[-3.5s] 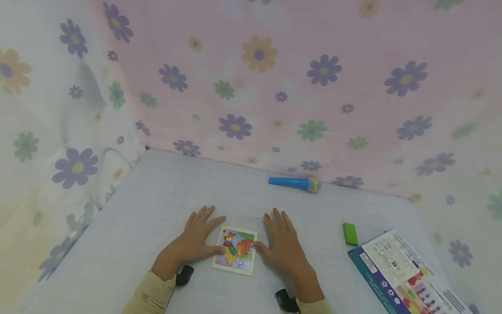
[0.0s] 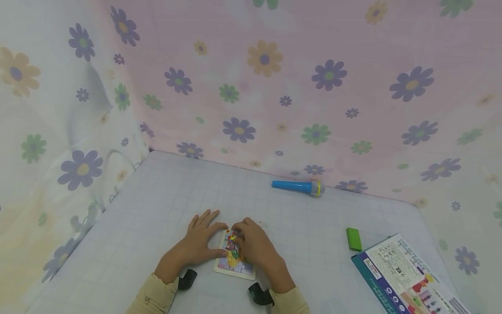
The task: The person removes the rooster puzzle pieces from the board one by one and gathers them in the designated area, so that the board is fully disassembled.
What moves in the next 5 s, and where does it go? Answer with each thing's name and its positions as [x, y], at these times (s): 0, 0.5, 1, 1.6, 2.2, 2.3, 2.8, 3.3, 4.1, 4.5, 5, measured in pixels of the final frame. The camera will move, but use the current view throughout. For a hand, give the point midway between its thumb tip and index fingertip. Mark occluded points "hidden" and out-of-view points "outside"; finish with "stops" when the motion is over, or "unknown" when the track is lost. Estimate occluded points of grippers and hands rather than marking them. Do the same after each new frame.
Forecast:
rooster head puzzle piece: [233, 237] [249, 213] [249, 204] stops
right hand: [236, 236] [255, 212] [255, 203] [255, 204] [257, 207] [256, 210] [254, 227] [248, 244] [244, 247] stops

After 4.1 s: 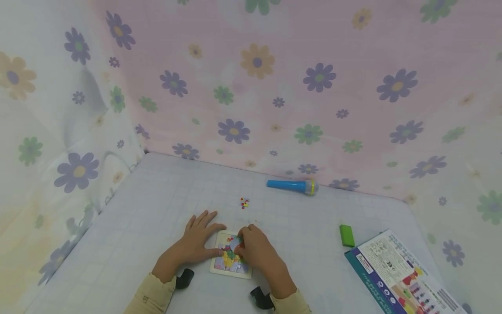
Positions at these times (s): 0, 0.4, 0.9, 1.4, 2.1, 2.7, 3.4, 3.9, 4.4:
pale blue and green puzzle piece: [236, 241] [236, 241] [236, 241] [237, 240] [236, 241] [236, 240] [251, 218] [255, 207] [256, 206]
right hand: [241, 245] [240, 246] [240, 245] [239, 244] [240, 243] [240, 242] [257, 220] [262, 207] [263, 205]

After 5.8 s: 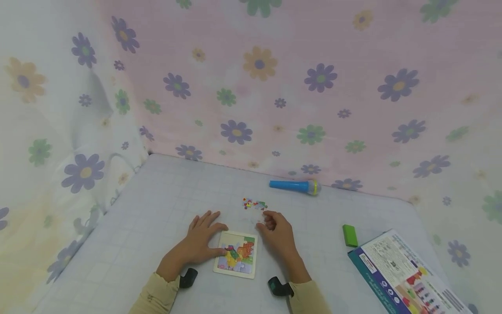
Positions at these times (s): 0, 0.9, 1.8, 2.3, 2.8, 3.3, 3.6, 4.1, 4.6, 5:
green and orange corner puzzle piece: [249, 243] [249, 243] [249, 243] [249, 243] [249, 242] [254, 238] [259, 234] [271, 222] [274, 209] [273, 208]
right hand: [265, 220] [254, 247] [254, 245] [254, 245] [255, 243] [260, 238] [265, 235] [276, 221] [279, 209] [279, 208]

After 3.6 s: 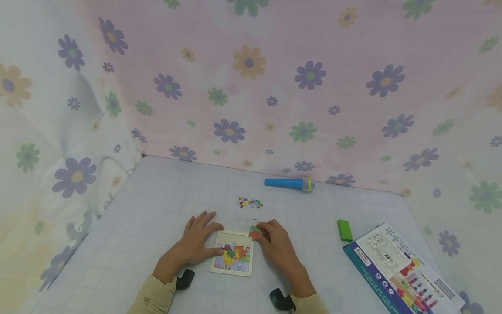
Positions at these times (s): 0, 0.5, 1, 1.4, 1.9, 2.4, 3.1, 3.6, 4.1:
green and orange corner puzzle piece: [255, 232] [266, 220] [269, 207] stops
right hand: [261, 233] [271, 219] [275, 207] [274, 206] [274, 206] [274, 206] [276, 212] [268, 225] [252, 235]

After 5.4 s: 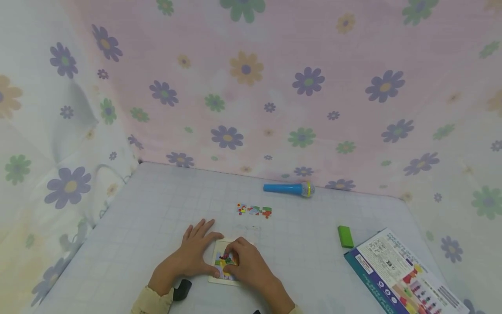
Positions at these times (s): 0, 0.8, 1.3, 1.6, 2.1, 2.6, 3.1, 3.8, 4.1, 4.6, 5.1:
multicolored rooster breast puzzle piece: [222, 259] [223, 260] [223, 260] [224, 258] [224, 257] [223, 255] [229, 245] [239, 227] [240, 223] stops
right hand: [227, 263] [227, 262] [227, 261] [227, 260] [227, 259] [228, 255] [234, 244] [245, 226] [247, 223] stops

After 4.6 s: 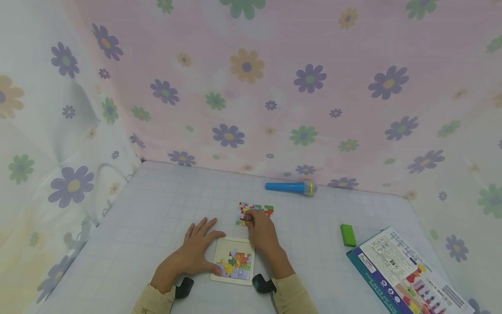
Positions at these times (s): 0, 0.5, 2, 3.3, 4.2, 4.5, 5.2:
right hand: [250, 220] [251, 219] [236, 258] stops

